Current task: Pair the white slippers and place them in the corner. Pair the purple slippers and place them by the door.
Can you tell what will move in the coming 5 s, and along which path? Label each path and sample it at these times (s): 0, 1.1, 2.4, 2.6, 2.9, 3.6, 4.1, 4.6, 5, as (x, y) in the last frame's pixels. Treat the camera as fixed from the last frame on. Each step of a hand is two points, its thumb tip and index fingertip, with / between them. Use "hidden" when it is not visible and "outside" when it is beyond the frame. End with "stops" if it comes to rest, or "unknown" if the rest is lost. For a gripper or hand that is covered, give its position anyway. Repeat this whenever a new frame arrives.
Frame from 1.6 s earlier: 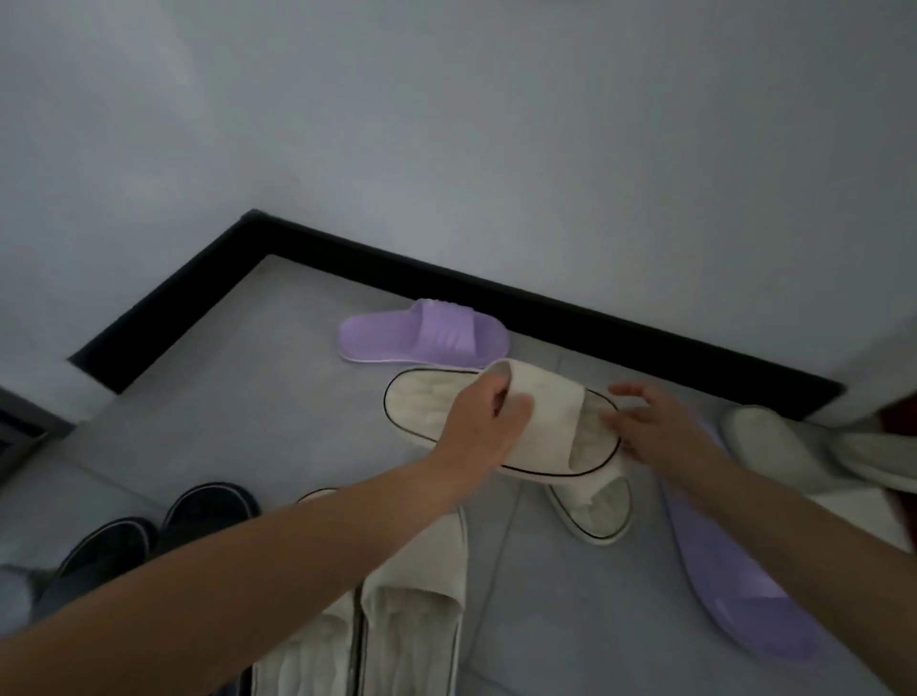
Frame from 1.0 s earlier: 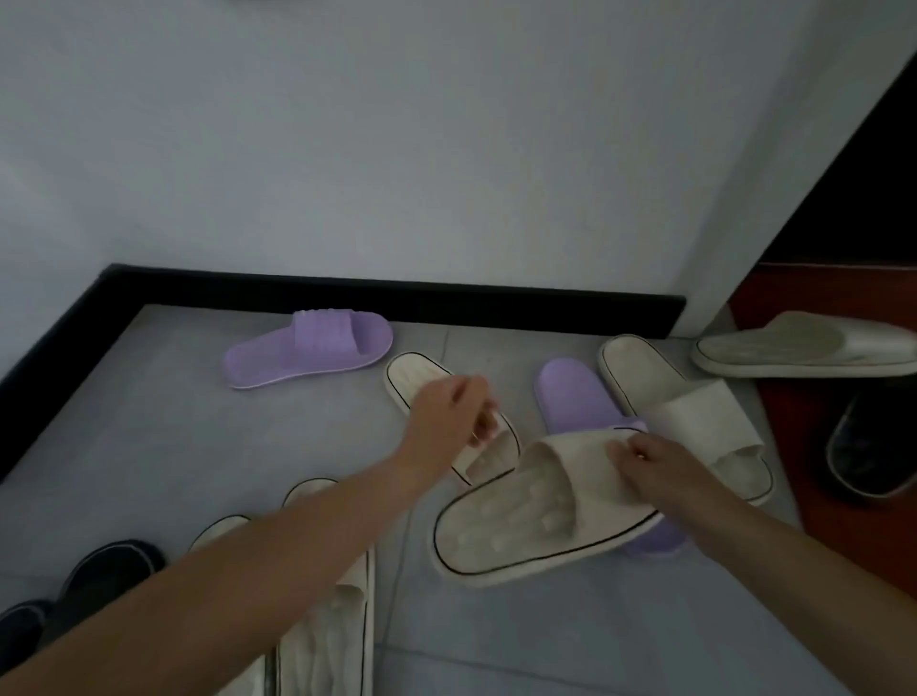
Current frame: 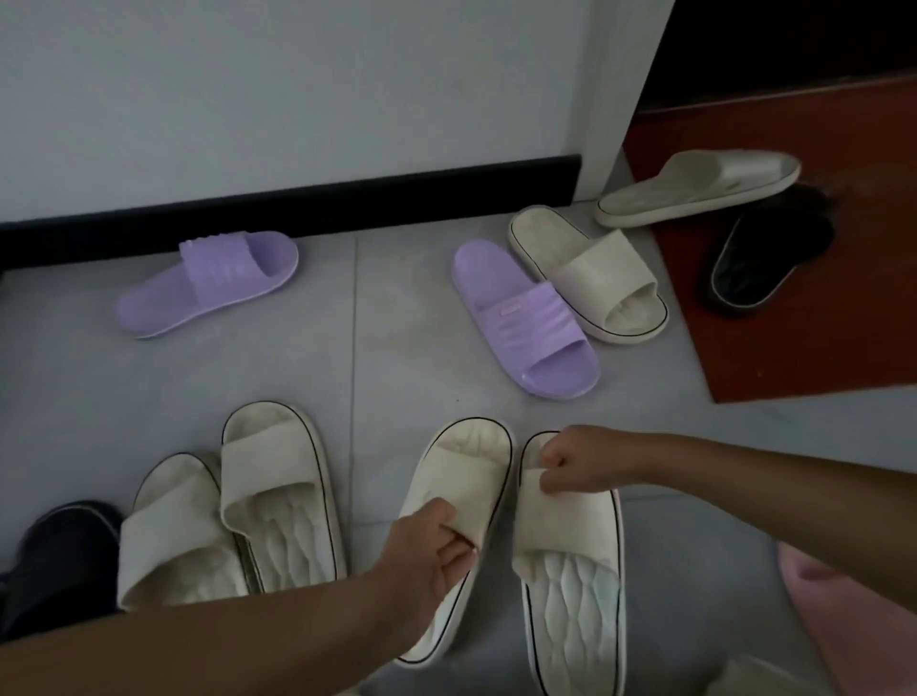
white slipper with black trim: (570, 563) (481, 533) (471, 476) stops
white slipper with black trim: (451, 534) (391, 528) (384, 485) stops
purple slipper: (208, 283) (208, 283) (279, 298) (349, 282) (388, 321) (366, 334) (391, 341) (429, 322) (684, 332)
purple slipper: (526, 319) (526, 319) (526, 319) (506, 317) (526, 316) (453, 314) (454, 318) (498, 295) (785, 254)
left hand: (457, 507)/(466, 508) (416, 511)/(419, 443) (294, 277)/(286, 274) (357, 266)/(351, 265) (395, 288)/(397, 297) (383, 303)/(385, 304) (416, 322)/(426, 315) (423, 281)/(425, 273) (680, 319)/(618, 234)
right hand: (538, 477)/(570, 474) (460, 513)/(453, 443) (488, 318)/(496, 300) (498, 334)/(511, 310) (507, 307)/(559, 308) (443, 288)/(436, 290) (421, 314)/(438, 321) (462, 288)/(492, 301) (722, 285)/(783, 298)

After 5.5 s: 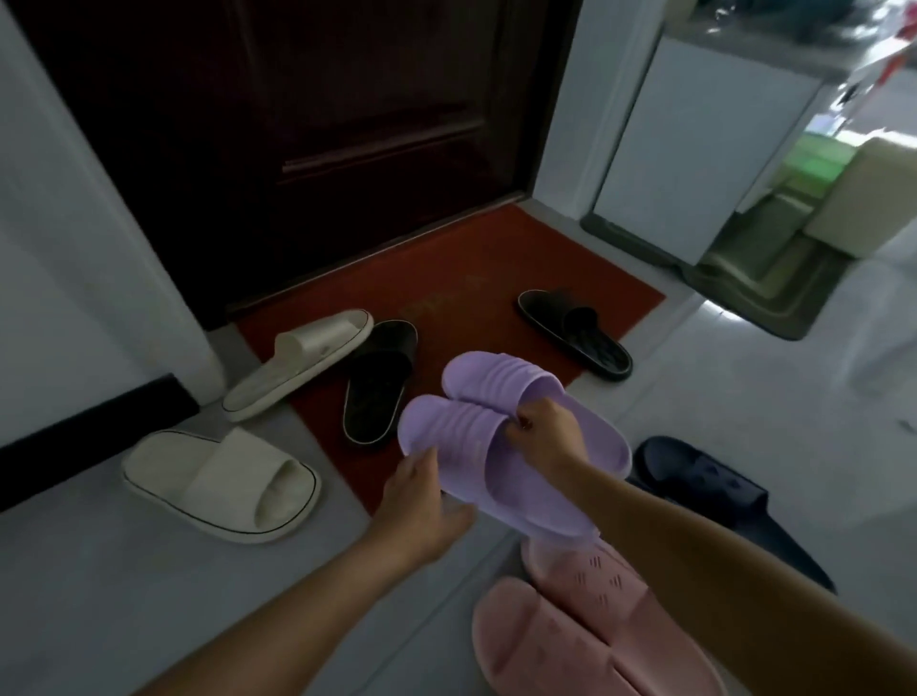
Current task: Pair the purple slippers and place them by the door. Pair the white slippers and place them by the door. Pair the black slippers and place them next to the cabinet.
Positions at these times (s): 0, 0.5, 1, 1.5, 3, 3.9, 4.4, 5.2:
purple slipper: (494, 471) (495, 437) (504, 438) stops
purple slipper: (537, 413) (527, 395) stops
white slipper with black trim: (222, 485) (222, 485) (222, 485) (238, 486) (270, 546) outside (256, 631) (256, 631)
white slipper with black trim: (298, 363) (298, 363) (298, 363) (305, 359) (356, 600) (397, 667) (356, 580) (356, 580)
left hand: (474, 499)/(434, 440) (405, 475)/(366, 447) (287, 477)/(236, 450) (272, 498)/(209, 447) (323, 560)/(289, 547) (340, 685)/outside (335, 654)/(326, 643) (347, 412)/(327, 423)
right hand: (511, 421)/(529, 438) (518, 401)/(518, 400) (332, 408)/(331, 374) (297, 354)/(330, 311) (346, 520)/(340, 474) (270, 652)/(298, 629) (315, 562)/(326, 555) (379, 423)/(389, 430)

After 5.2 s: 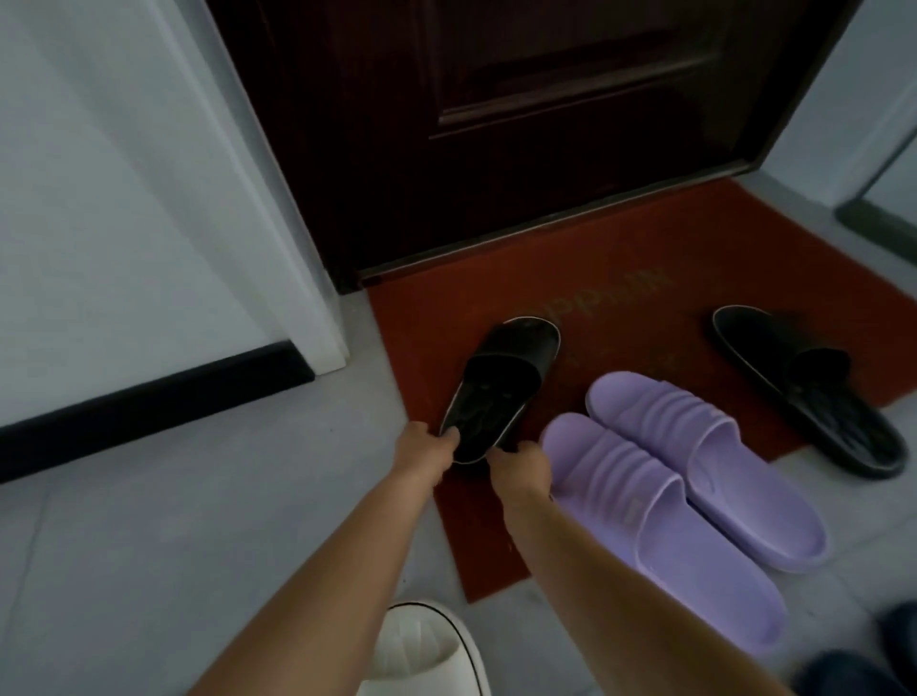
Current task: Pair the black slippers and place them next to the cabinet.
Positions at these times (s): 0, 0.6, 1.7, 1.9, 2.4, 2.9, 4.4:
black slipper with white trim: (500, 389) (469, 372) (493, 401) (442, 397) (259, 434) (386, 539) outside
black slipper with white trim: (808, 387) (808, 387) (660, 371) (543, 348) (404, 388) (545, 506) outside
left hand: (454, 424)/(432, 426) (455, 393)/(459, 384) (470, 421)/(457, 402) (425, 431)/(415, 416) (265, 471)/(254, 441) (400, 559)/(384, 521) outside
right hand: (490, 445)/(500, 453) (675, 349)/(673, 344) (657, 317)/(657, 318) (520, 334)/(520, 337) (398, 376)/(388, 361) (500, 471)/(508, 475) outside

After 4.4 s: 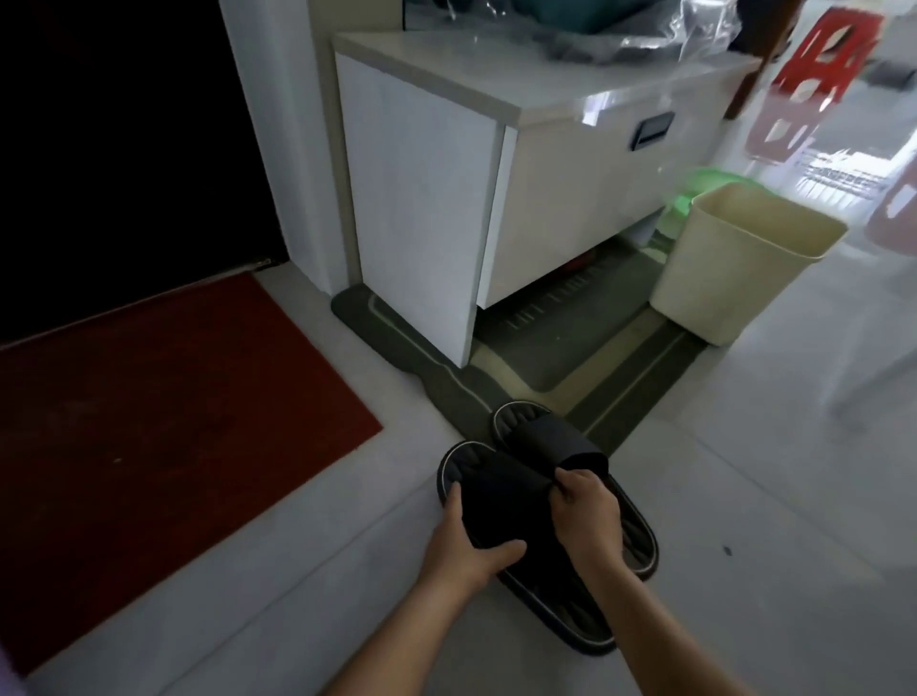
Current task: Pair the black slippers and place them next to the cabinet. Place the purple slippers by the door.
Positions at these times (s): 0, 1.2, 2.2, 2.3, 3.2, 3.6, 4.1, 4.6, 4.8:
purple slipper: outside outside outside outside outside outside outside outside (116, 653)
purple slipper: outside outside outside outside outside outside outside outside (195, 577)
black slipper with white trim: (527, 545) (551, 532) (549, 530) (551, 530) (542, 526) stops
black slipper with white trim: (576, 485) (598, 485) (599, 489) (601, 487) hidden hidden hidden hidden (587, 484)
left hand: (526, 542)/(457, 478) (544, 532)/(489, 468) (536, 526)/(489, 468) (540, 526)/(492, 467) outside outside outside outside (46, 694)/(0, 668)
right hand: (557, 484)/(555, 468) (576, 484)/(576, 469) (569, 488)/(571, 481) (570, 487)/(573, 482) (117, 647)/(114, 609) outside outside outside (141, 607)/(139, 633)

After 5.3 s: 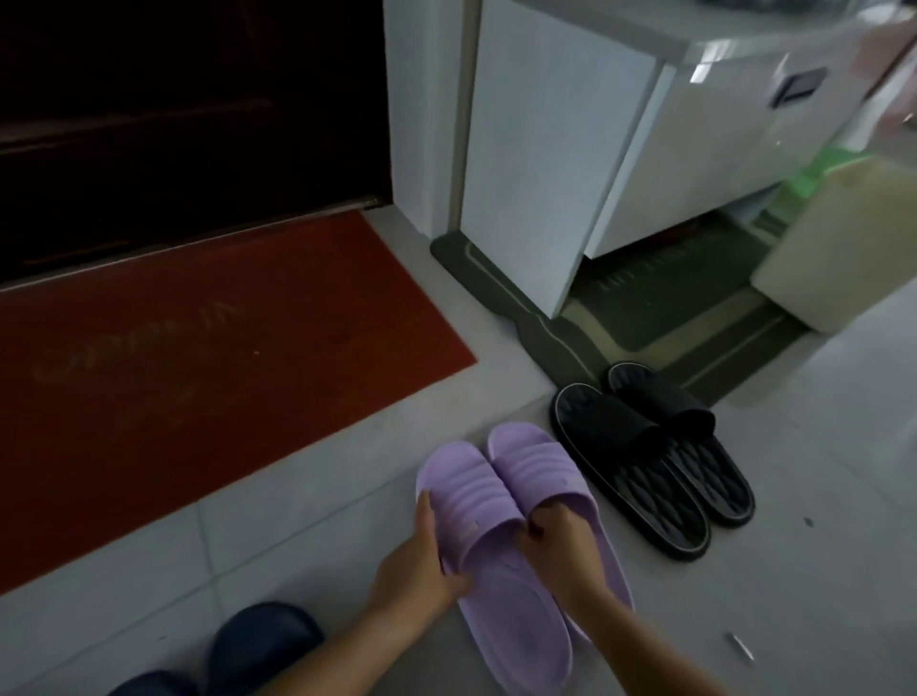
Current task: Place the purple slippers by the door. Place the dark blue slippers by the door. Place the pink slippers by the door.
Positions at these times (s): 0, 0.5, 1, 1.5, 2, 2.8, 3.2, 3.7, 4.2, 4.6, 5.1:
purple slipper: (494, 563) (520, 564) (519, 563) (514, 565) (301, 627) stops
dark blue slipper: (155, 685) (155, 685) (155, 685) (155, 685) (155, 685) outside outside outside outside stops
dark blue slipper: (262, 649) (262, 649) (262, 649) (262, 649) (262, 649) (392, 670) (406, 660) (400, 659) outside stops
left hand: (477, 567)/(419, 480) (509, 569)/(442, 503) (507, 564)/(444, 491) (511, 570)/(447, 487) outside/(237, 653) outside/(286, 630) outside/(308, 617) outside/(315, 595) outside/(55, 694) outside outside
right hand: (519, 535)/(537, 548) (538, 529)/(552, 537) (545, 492)/(569, 531) (544, 499)/(561, 524) outside/(275, 649) (406, 627)/(354, 548) (431, 611)/(372, 542) (433, 602)/(369, 540) outside/(85, 676) outside outside/(141, 668)

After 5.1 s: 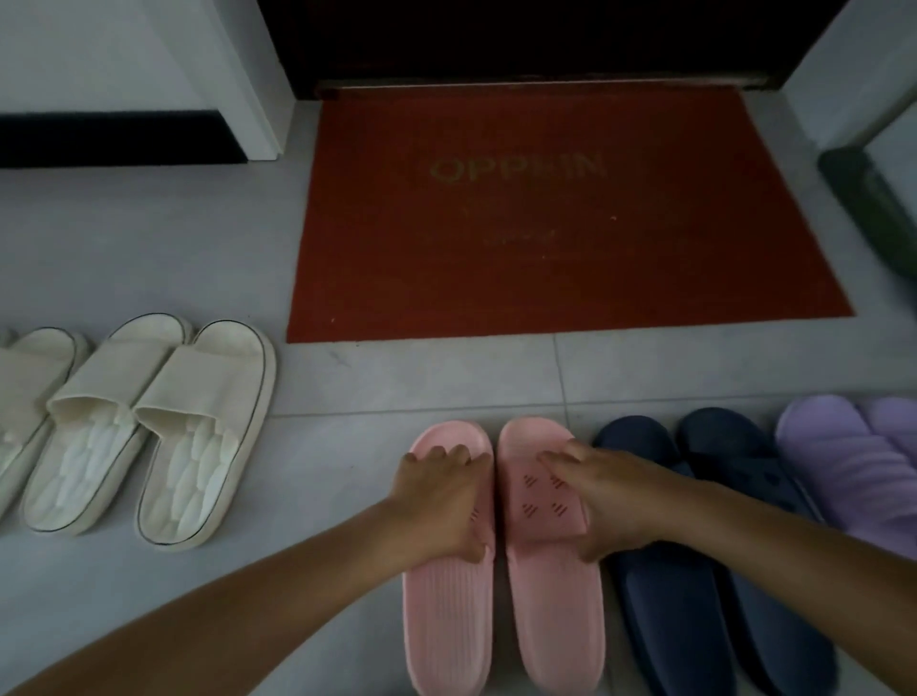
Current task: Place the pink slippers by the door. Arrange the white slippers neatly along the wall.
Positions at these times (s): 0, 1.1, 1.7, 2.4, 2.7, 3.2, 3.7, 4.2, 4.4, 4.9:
white slipper with black trim: (103, 422) (103, 422) (103, 422) (103, 422) (103, 422) (103, 422) (103, 422) (53, 426) (77, 425) (114, 554)
white slipper with black trim: (206, 433) (206, 433) (206, 433) (206, 433) (206, 433) (206, 433) (206, 433) (200, 435) (228, 439) (312, 561)
dark blue slipper: (759, 548) (779, 559) (770, 556) (751, 528) stops
pink slipper: (449, 560) (457, 537) (457, 537) (455, 551) (459, 554) (464, 558) (448, 519) stops
pink slipper: (549, 554) (547, 551) (547, 551) (544, 551) (544, 551) (552, 551) (544, 489) stops
left hand: (479, 548)/(481, 472) (647, 567)/(621, 437) (651, 552)/(642, 455) (480, 556)/(469, 447) (491, 543)/(466, 441) (493, 540)/(448, 420) (208, 570)/(165, 499) (103, 423)/(104, 355) (129, 413)/(150, 348) (190, 568)/(208, 491)
right hand: (568, 551)/(530, 443) (743, 565)/(690, 416) (790, 538)/(737, 449) (580, 546)/(535, 443) (581, 546)/(532, 446) (497, 549)/(473, 431) (387, 581)/(358, 479) (188, 448)/(189, 359) (210, 422)/(227, 336) (294, 562)/(299, 473)

